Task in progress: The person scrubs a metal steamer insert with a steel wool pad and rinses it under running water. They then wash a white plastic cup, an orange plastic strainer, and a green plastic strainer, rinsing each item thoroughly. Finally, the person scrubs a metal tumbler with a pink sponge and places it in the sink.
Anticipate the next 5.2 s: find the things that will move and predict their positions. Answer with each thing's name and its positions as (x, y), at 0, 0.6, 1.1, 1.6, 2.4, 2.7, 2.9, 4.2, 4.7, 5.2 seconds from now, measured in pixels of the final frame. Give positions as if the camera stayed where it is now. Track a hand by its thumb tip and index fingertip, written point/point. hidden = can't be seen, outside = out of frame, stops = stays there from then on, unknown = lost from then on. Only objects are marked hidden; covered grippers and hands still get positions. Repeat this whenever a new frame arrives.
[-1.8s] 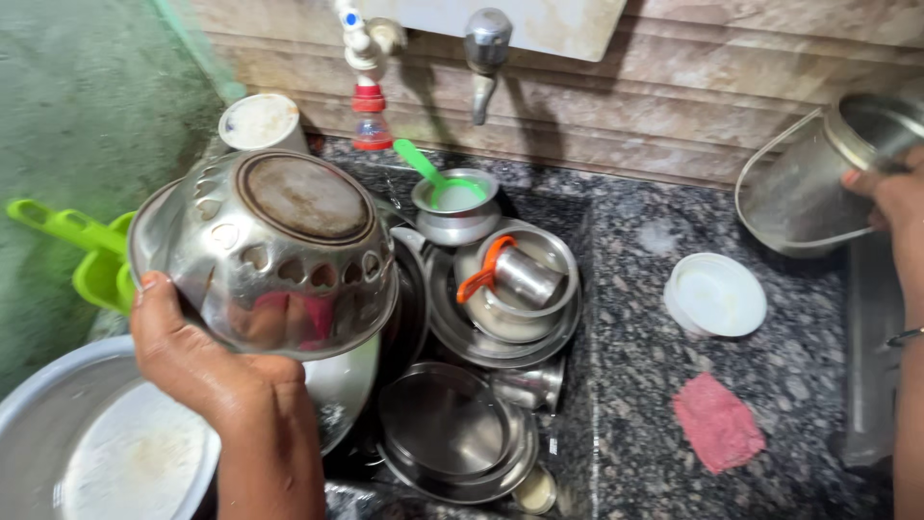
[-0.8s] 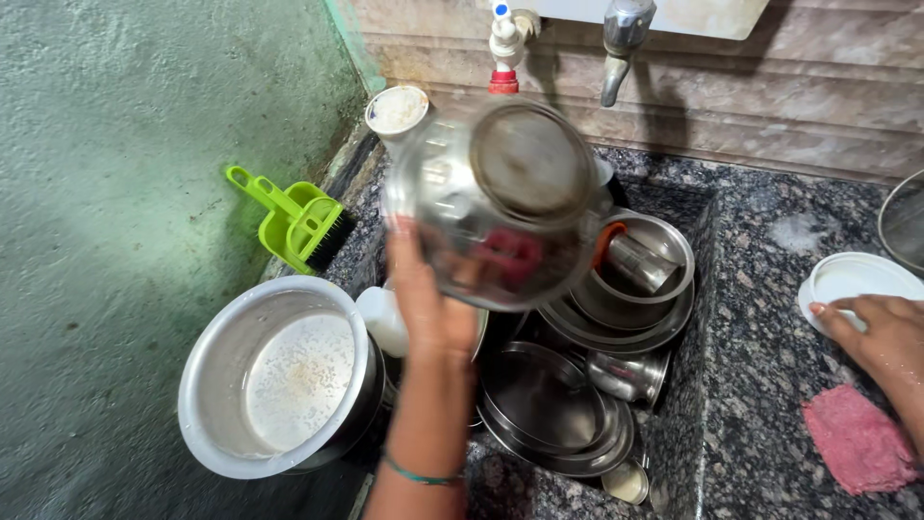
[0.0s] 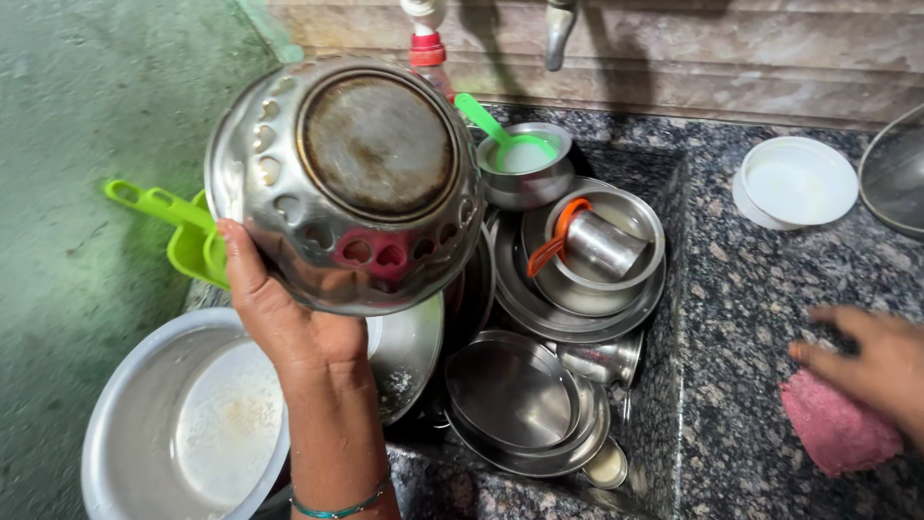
steel steamer bowl with heart pattern: (346, 185) (464, 161) (439, 197) (355, 232) (386, 231) (400, 210) (419, 224) (491, 238) (645, 293) (737, 422)
pink sponge: (840, 422) (710, 384) (861, 352) stops
rounded steel tumbler: (598, 360) (598, 360) (589, 365) (592, 356) (511, 363) (536, 373) stops
steel wool pad: hidden hidden hidden hidden hidden hidden hidden (572, 379) (692, 425) outside
left hand: (220, 226)/(256, 186) (346, 170)/(382, 141) (316, 209)/(356, 181) (225, 249)/(263, 232) (264, 245)/(296, 218) (283, 231)/(317, 211) (311, 235)/(343, 215) (380, 241)/(413, 228) (534, 249)/(576, 244) (652, 342)/(680, 348)
right hand: (794, 351)/(817, 313) (708, 421)/(706, 385) (609, 375)/(617, 354) (618, 351)/(639, 337) (533, 377)/(534, 379) (583, 360)/(584, 362) (580, 317)/(587, 312) (598, 387)/(597, 366) (696, 374)/(701, 346) outside

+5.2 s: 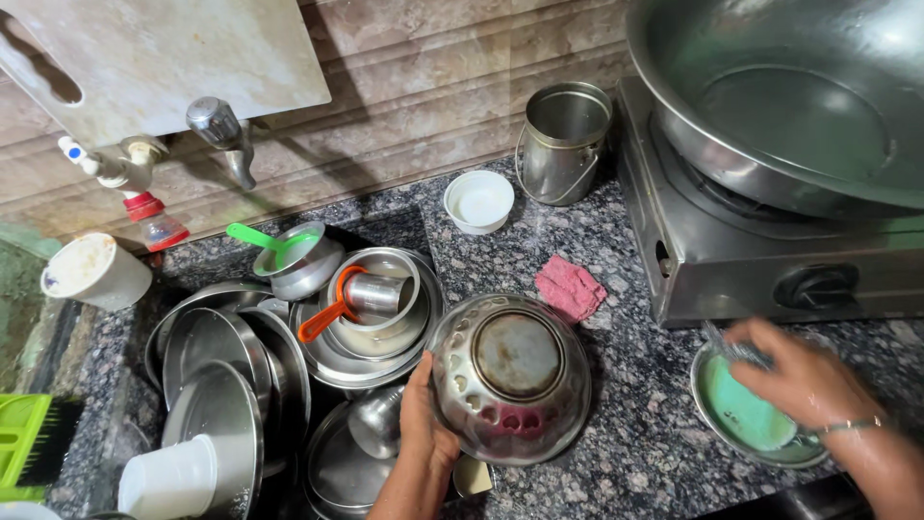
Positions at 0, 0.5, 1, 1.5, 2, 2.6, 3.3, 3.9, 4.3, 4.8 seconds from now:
steel steamer bowl with heart pattern: (510, 378) (514, 365) (529, 378) (511, 381) (512, 382) (526, 382) stops
steel wool pad: (739, 351) (613, 364) (480, 377) (490, 392) (479, 394) (520, 410) (520, 406) (552, 390) (519, 393) (486, 369)
left hand: (427, 350)/(455, 344) (432, 354)/(448, 349) (445, 346)/(453, 352) (431, 349)/(445, 360) (430, 353)/(443, 361) (439, 353)/(449, 357) (436, 350)/(444, 355) stops
right hand: (729, 367)/(736, 342) (701, 343)/(699, 307) (514, 399)/(486, 377) (504, 418)/(490, 401) (503, 406)/(489, 397) (536, 427)/(523, 415) (545, 412)/(539, 410) (566, 405)/(555, 397) (536, 411)/(524, 399) (497, 375)/(491, 368)

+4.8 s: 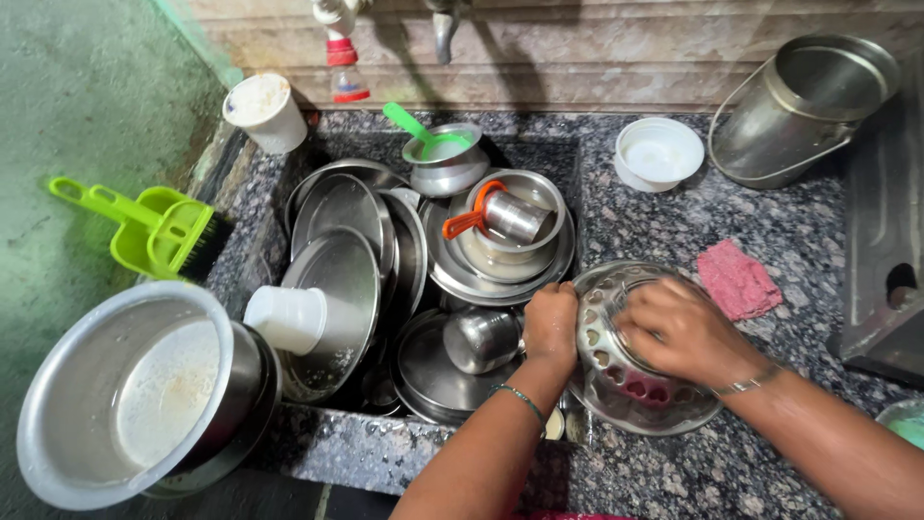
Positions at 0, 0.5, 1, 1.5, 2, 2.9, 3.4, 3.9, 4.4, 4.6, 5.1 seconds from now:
steel wool pad: (621, 324) (640, 278) (648, 275) (690, 365) (648, 272) (647, 283) (709, 352) (712, 345) (715, 326) (709, 346) (703, 342)
right hand: (632, 334)/(626, 324) (642, 291)/(639, 282) (658, 285)/(653, 273) (706, 394)/(698, 376) (663, 288)/(656, 280) (662, 291)/(652, 283) (723, 370)/(722, 370) (720, 360)/(725, 364) (705, 340)/(707, 313) (702, 358)/(702, 348) (704, 356)/(701, 345)

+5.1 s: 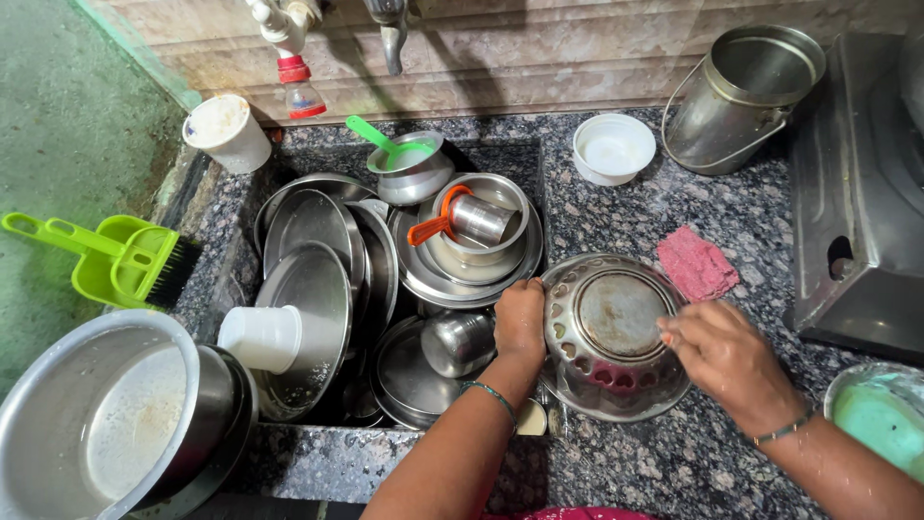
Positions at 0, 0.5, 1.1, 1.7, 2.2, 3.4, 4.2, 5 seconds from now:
steel wool pad: (668, 331) (682, 326) (599, 292) (590, 329) (591, 305) (605, 290) (568, 340) (575, 340)
right hand: (671, 345)/(667, 334) (673, 335)/(686, 328) (596, 297)/(599, 288) (595, 337)/(590, 326) (592, 309)/(590, 302) (610, 300)/(615, 294) (595, 365)/(577, 345) (589, 367)/(591, 362)

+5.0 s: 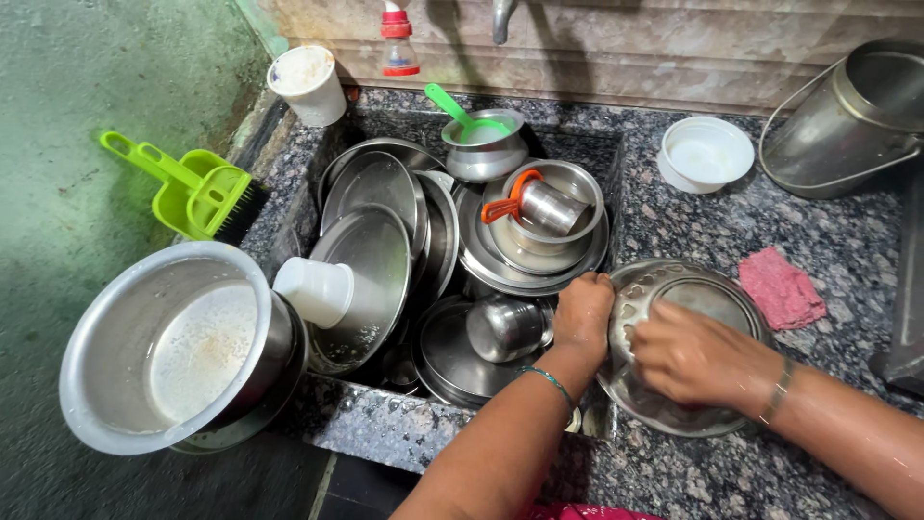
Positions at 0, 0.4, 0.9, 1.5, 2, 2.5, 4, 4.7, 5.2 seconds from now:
steel steamer bowl with heart pattern: (684, 347) (688, 350) (690, 359) (685, 357) (687, 360) (688, 361) (686, 356) (683, 349) (469, 224)
steel wool pad: (635, 341) (644, 369) (722, 287) (655, 393) (684, 410) (726, 417) (653, 404) (779, 328) hidden
left hand: (602, 272)/(603, 284) (608, 275)/(609, 287) (612, 276)/(609, 289) (609, 277)/(608, 289) (613, 275)/(611, 288) (616, 274)/(614, 288) (613, 274)/(613, 289) (596, 265)/(599, 282) (364, 224)/(385, 219)
right hand: (647, 370)/(649, 366) (656, 409)/(648, 395) (741, 291)/(725, 278) (665, 425)/(667, 416) (690, 444)/(688, 415) (721, 446)/(719, 418) (662, 448)/(646, 413) (746, 270)/(740, 258) (613, 213)/(604, 198)

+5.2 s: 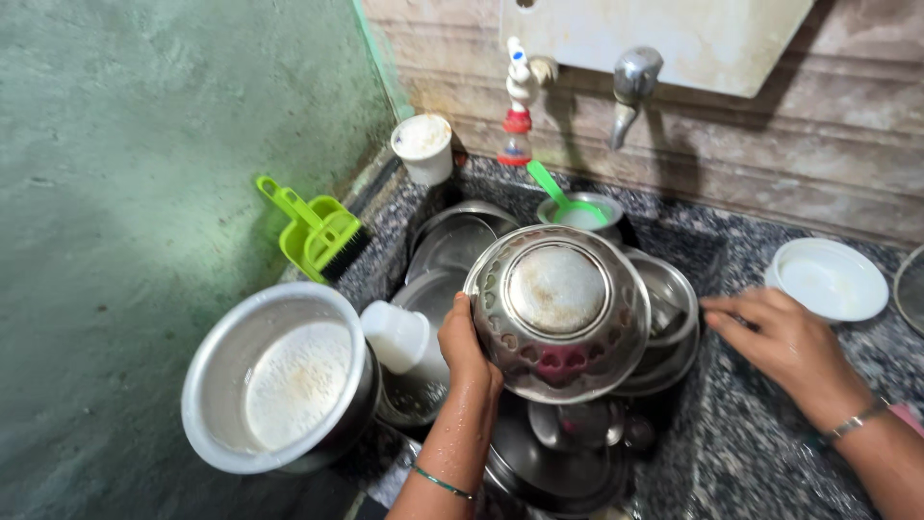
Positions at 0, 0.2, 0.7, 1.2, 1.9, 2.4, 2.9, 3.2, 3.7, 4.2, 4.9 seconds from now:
steel steamer bowl with heart pattern: (557, 312) (523, 274) (515, 239) (513, 222) (511, 237) (561, 262) (578, 271) (542, 279) (506, 217) (487, 236) (537, 242)
left hand: (457, 294)/(476, 291) (433, 276)/(454, 271) (435, 251)/(452, 244) (434, 232)/(452, 227) (431, 228)/(444, 223) (474, 238)/(483, 239) (476, 220)/(511, 228) (441, 224)/(484, 238) (450, 203)/(448, 181) (449, 186)/(458, 171) (503, 190)/(510, 178)
right hand: (719, 336)/(709, 318) (609, 195)/(604, 172) (533, 62)/(522, 46) (580, 176)/(575, 163) (587, 234)/(583, 229) (638, 248)/(613, 257) (652, 279)/(645, 278) (579, 298)/(571, 278) (558, 259)/(537, 236) (517, 216)/(519, 212) (549, 269)/(559, 247)

